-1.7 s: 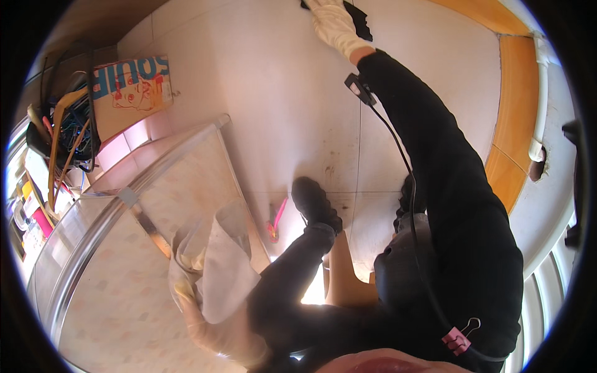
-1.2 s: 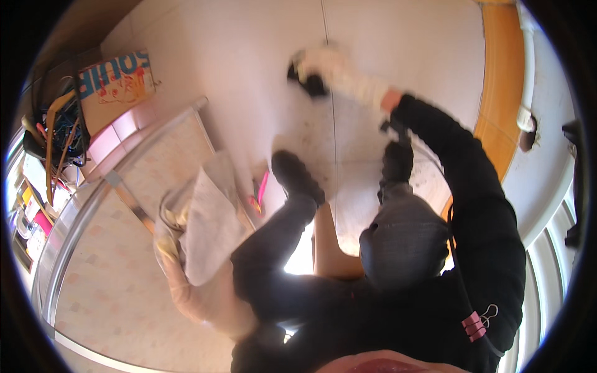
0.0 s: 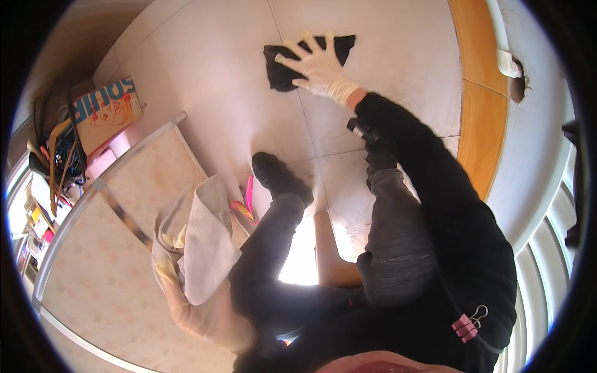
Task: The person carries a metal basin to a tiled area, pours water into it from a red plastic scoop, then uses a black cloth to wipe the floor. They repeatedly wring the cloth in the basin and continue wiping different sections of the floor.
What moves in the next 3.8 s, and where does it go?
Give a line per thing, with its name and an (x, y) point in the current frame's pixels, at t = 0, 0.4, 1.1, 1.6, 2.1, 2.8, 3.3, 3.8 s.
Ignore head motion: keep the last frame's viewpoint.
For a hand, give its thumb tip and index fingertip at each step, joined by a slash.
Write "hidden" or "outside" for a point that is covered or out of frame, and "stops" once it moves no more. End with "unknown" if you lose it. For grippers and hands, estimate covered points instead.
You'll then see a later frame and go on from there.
black cloth: (306, 62) (320, 122) (418, 136) outside (417, 149) (436, 120) (435, 56) (419, 190)
white cloth: (198, 241) (196, 233) (203, 229) (202, 218) (204, 218) (208, 210) (206, 210) (218, 226)
left hand: (161, 276)/(166, 225) (163, 266)/(162, 223) (170, 261)/(172, 218) (169, 254)/(167, 214) (169, 253)/(172, 214) (179, 244)/(174, 205) (197, 252)/(175, 214) (219, 260)/(182, 229)
right hand: (300, 75)/(283, 55) (321, 121)/(307, 124) (422, 148)/(413, 135) outside (417, 148)/(413, 148) (437, 129)/(432, 122) (444, 66)/(439, 56) (423, 190)/(424, 188)

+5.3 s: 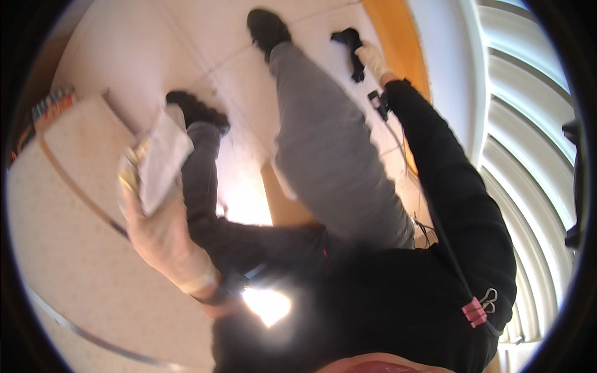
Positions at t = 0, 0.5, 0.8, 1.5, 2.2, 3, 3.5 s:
black cloth: (352, 49) (365, 56) (363, 57) (364, 62) (364, 62) (360, 50) (357, 49)
white cloth: (160, 159) (125, 166) (166, 188) (117, 158) (130, 183) (147, 186) (141, 185)
tan plastic stool: (287, 207) (287, 207) (287, 207) (275, 191) (294, 194) (292, 208) (292, 208)
left hand: (152, 168)/(129, 151) (116, 204)/(109, 179) (117, 218)/(118, 188) (106, 205)/(94, 186) (135, 216)/(96, 201) (118, 208)/(121, 182) (116, 209)/(120, 182)
right hand: (356, 50)/(356, 43) (363, 58)/(369, 51) (361, 60)/(369, 56) (368, 164)/(372, 163) (362, 171)/(363, 168) (365, 52)/(360, 32) (371, 38)/(371, 38)

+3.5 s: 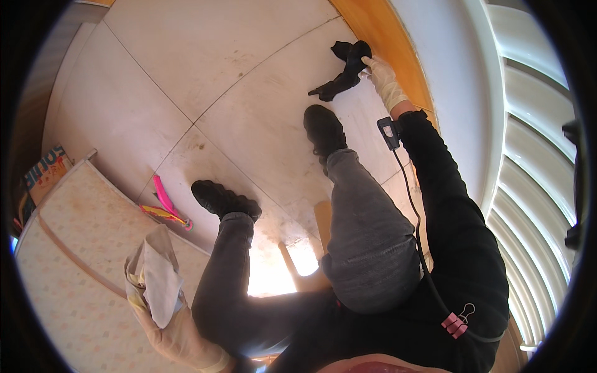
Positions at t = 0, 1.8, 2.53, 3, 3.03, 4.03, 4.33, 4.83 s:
black cloth: (347, 71) (306, 51) (275, 9) (365, 101) (370, 113) (236, 159) (218, 39) (207, 120)
white cloth: (155, 277) (151, 287) (152, 274) (159, 265) (159, 266) (162, 284) (162, 291) (165, 294)
left hand: (137, 305)/(133, 277) (137, 313)/(129, 285) (133, 301)/(128, 276) (139, 294)/(133, 269) (139, 295)/(134, 269) (139, 311)/(138, 284) (142, 314)/(139, 289) (147, 319)/(146, 296)
right hand: (359, 56)/(359, 55) (307, 64)/(293, 39) (275, 9)/outside (359, 103)/(368, 83) (366, 114)/(374, 94) (239, 158)/(223, 168) (215, 43)/(197, 38) (222, 120)/(206, 121)

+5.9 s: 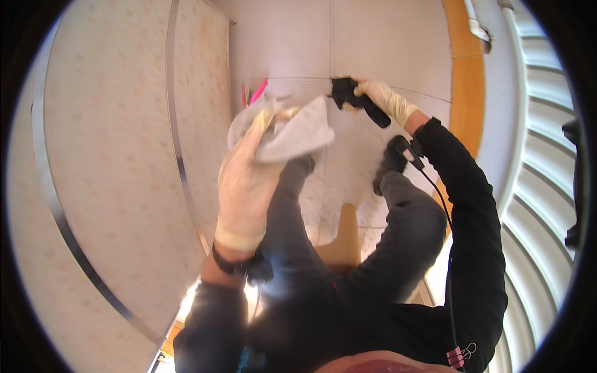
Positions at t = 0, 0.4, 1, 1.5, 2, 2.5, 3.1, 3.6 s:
black cloth: (356, 99) (396, 196) (346, 300) (378, 229) (382, 223) (387, 227) (396, 176) (421, 152)
white cloth: (285, 129) (272, 117) (299, 137) (332, 153) (337, 163) (345, 145) (333, 161) (320, 166)
tan plastic stool: (341, 246) (341, 246) (341, 246) (341, 246) (341, 246) (341, 246) (341, 246) (332, 255)
left hand: (283, 150)/(272, 110) (271, 112)/(263, 92) (295, 126)/(297, 121) (340, 148)/(337, 141) (350, 158)/(343, 149) (358, 139)/(351, 132) (330, 161)/(334, 130) (286, 158)/(295, 137)
right hand: (356, 93)/(341, 86) (407, 106)/(377, 104) (381, 205)/(371, 192) (388, 163)/(395, 148) (391, 157)/(397, 139) (394, 158)/(395, 149) (385, 153)/(394, 151) (324, 244)/(327, 232)

